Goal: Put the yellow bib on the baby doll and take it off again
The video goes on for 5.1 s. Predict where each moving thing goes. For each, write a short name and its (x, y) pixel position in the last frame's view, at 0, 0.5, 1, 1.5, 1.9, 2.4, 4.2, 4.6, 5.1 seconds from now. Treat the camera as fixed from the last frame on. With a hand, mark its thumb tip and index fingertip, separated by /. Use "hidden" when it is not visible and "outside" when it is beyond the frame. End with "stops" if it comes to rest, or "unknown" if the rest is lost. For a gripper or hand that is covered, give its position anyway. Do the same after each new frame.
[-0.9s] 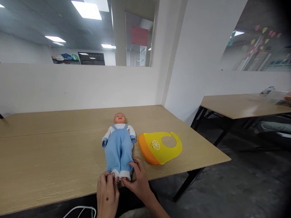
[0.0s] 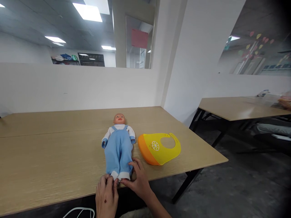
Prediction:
yellow and orange bib: (158, 149) (158, 149) (158, 149) (158, 149) (158, 149) (158, 149) (143, 168) (119, 159) (117, 132)
baby doll in blue overalls: (119, 145) (119, 144) (120, 144) (119, 144) (112, 141) stops
left hand: (115, 180)/(115, 177) (117, 182)/(113, 180) (115, 180)/(117, 177) (116, 182)/(117, 179) (108, 178)/(106, 172) (107, 181)/(105, 180) (102, 179)/(106, 164) (76, 161)/(86, 165) (106, 119)/(109, 122)
right hand: (122, 181)/(128, 164) (122, 182)/(128, 165) (122, 182)/(128, 164) (122, 182)/(127, 165) (126, 185)/(130, 165) (179, 149)/(181, 147) (155, 129)/(146, 123) (140, 127)/(134, 120) (131, 110)/(128, 110)

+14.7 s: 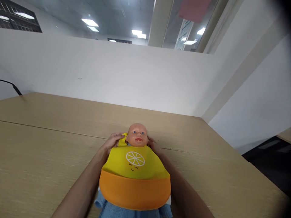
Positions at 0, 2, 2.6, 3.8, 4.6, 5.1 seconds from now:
left hand: (126, 136)/(125, 138) (128, 135)/(126, 138) (128, 139)/(129, 140) (121, 147)/(126, 145) (121, 148)/(124, 144) (121, 149)/(123, 147)
right hand: (143, 141)/(140, 137) (146, 142)/(142, 138) (148, 143)/(143, 144) (152, 152)/(149, 147) (152, 153)/(150, 147) (153, 155)/(151, 154)

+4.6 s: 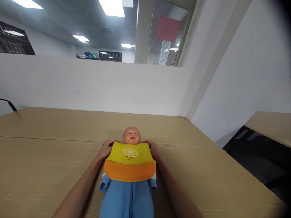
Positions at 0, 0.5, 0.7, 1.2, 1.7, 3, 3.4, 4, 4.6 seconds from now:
left hand: (118, 146)/(120, 143) (118, 147)/(120, 146) (118, 148)/(119, 144) (113, 156)/(115, 150) (102, 182)/(105, 174) (99, 209)/(100, 194) outside outside outside
right hand: (144, 148)/(142, 144) (145, 149)/(143, 149) (145, 148)/(143, 144) (150, 159)/(148, 155) (153, 184)/(151, 171) (153, 193)/(156, 178) (154, 193)/(155, 179) outside outside

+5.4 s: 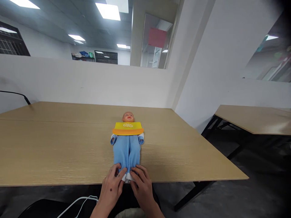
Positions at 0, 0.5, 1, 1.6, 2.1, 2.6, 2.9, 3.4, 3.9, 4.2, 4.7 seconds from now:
left hand: (119, 177)/(127, 169) (118, 177)/(128, 170) (123, 176)/(127, 169) (124, 176)/(127, 170) (123, 175)/(126, 169) (124, 175)/(126, 169) (119, 178)/(122, 169) (115, 177)/(117, 165) (119, 178)/(122, 169) (123, 176)/(126, 171) (121, 178)/(124, 174)
right hand: (134, 177)/(128, 173) (135, 178)/(129, 172) (134, 177)/(129, 172) (134, 177)/(128, 172) (134, 176)/(129, 171) (134, 176)/(128, 171) (138, 176)/(134, 168) (140, 179)/(138, 165) (139, 178)/(133, 169) (138, 178)/(132, 172) (133, 178)/(131, 172)

